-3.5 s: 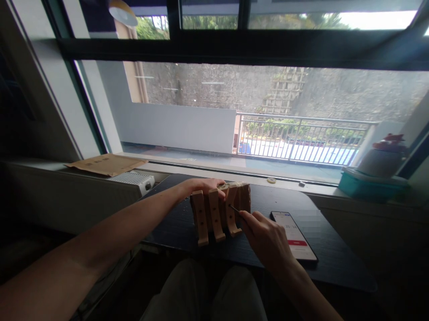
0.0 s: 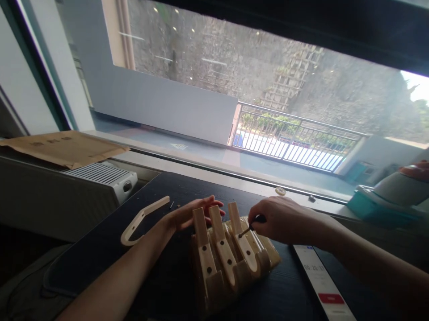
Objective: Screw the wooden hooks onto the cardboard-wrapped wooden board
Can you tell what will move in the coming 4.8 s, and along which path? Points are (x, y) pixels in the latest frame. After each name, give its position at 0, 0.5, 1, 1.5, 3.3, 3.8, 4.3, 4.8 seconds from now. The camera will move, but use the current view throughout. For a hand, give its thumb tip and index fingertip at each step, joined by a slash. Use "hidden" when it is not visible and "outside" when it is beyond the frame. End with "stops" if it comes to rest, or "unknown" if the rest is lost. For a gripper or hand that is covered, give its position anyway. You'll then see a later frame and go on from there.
cardboard-wrapped board with three wooden hooks: (231, 260) (235, 251) (233, 282) (242, 300) (236, 292) (236, 292) (235, 291) (238, 287)
black-handled screwdriver: (252, 226) (254, 227) (252, 234) (245, 251) (234, 250) (238, 247) (249, 239) (253, 235)
left hand: (213, 195)/(220, 205) (258, 296)/(258, 270) (230, 242)/(239, 227) (220, 264)/(224, 246) (220, 257)/(220, 267) unknown
right hand: (256, 224)/(250, 231) (261, 222)/(255, 232) (263, 232)/(250, 239) (259, 249)/(257, 257) (248, 249)/(250, 262) (249, 247)/(252, 255) (250, 229)/(262, 242) (256, 236)/(264, 247)

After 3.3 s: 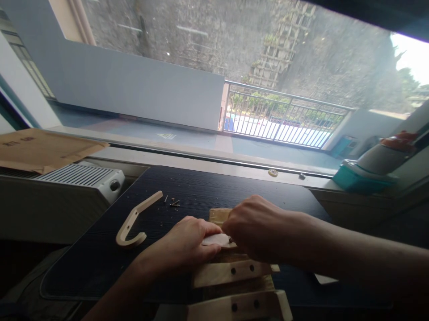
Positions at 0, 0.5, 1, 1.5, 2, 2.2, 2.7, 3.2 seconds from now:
cardboard-wrapped board with three wooden hooks: (236, 273) (236, 273) (236, 273) (238, 269) (237, 270) (236, 269) (236, 272) (246, 267)
black-handled screwdriver: (231, 238) (235, 235) (245, 225) (249, 222) (239, 230) (234, 233) (290, 206) (270, 264)
right hand: (245, 235)/(247, 247) (246, 233)/(248, 240) (246, 216)/(258, 226) (252, 223)/(260, 232) (245, 230)/(249, 239) (245, 227)/(249, 237) (297, 201)/(289, 208) (282, 266)/(269, 252)

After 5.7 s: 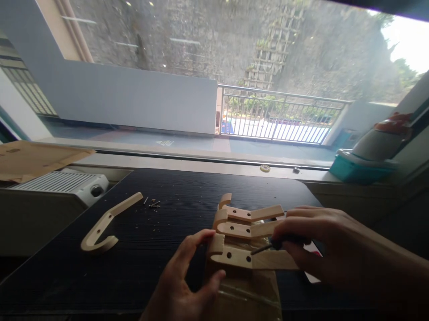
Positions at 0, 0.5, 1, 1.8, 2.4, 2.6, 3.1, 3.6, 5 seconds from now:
black-handled screwdriver: (274, 234) (256, 249) (261, 241) (260, 243) (262, 238) (259, 242) (257, 246) (258, 243) (277, 232)
left hand: (216, 268)/(209, 235) (223, 262)/(220, 238) (226, 262)/(223, 239) (226, 262)/(222, 240) (226, 262)/(221, 240) (226, 263)/(222, 241) (227, 262)/(222, 240) (227, 262)/(222, 242) (182, 259)/(185, 239)

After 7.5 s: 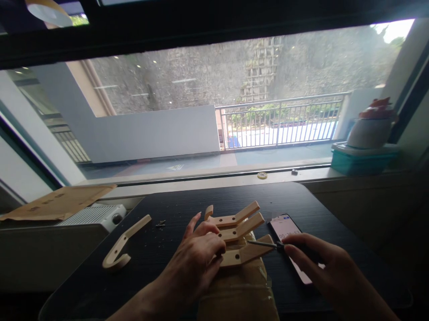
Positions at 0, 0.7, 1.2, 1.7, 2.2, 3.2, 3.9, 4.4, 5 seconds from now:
black-handled screwdriver: (280, 247) (275, 242) (238, 248) (227, 245) (214, 242) (212, 238) stops
small dark screw: (222, 253) (218, 254) (217, 258) (215, 259) (216, 260) (217, 258) hidden hidden hidden
left hand: (214, 253)/(224, 258) (214, 258)/(230, 251) (213, 261)/(229, 225) (212, 260)/(228, 223) (212, 264)/(214, 240) (217, 259)/(217, 260) stops
right hand: (286, 248)/(281, 247) (279, 243)/(278, 238) (243, 251)/(240, 250) unknown

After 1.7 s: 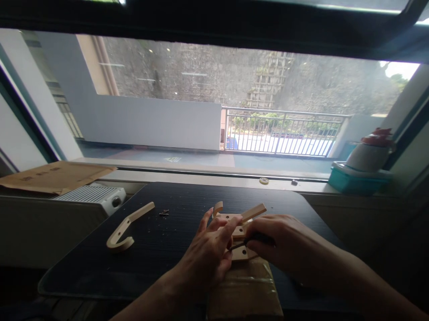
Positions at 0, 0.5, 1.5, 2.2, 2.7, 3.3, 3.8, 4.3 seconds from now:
black-handled screwdriver: (246, 238) (236, 233) (235, 230) stops
left hand: (224, 252)/(245, 219) (223, 256)/(227, 234) (228, 252)/(229, 252) stops

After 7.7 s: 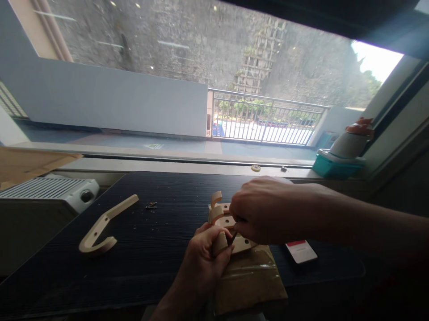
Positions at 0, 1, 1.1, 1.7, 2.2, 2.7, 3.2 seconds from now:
right hand: (248, 229)/(255, 233) (260, 228)/(265, 235) (255, 227)/(260, 235) (255, 230)/(257, 236) (252, 230)/(255, 235) (249, 227)/(253, 235) (254, 234)/(253, 241)

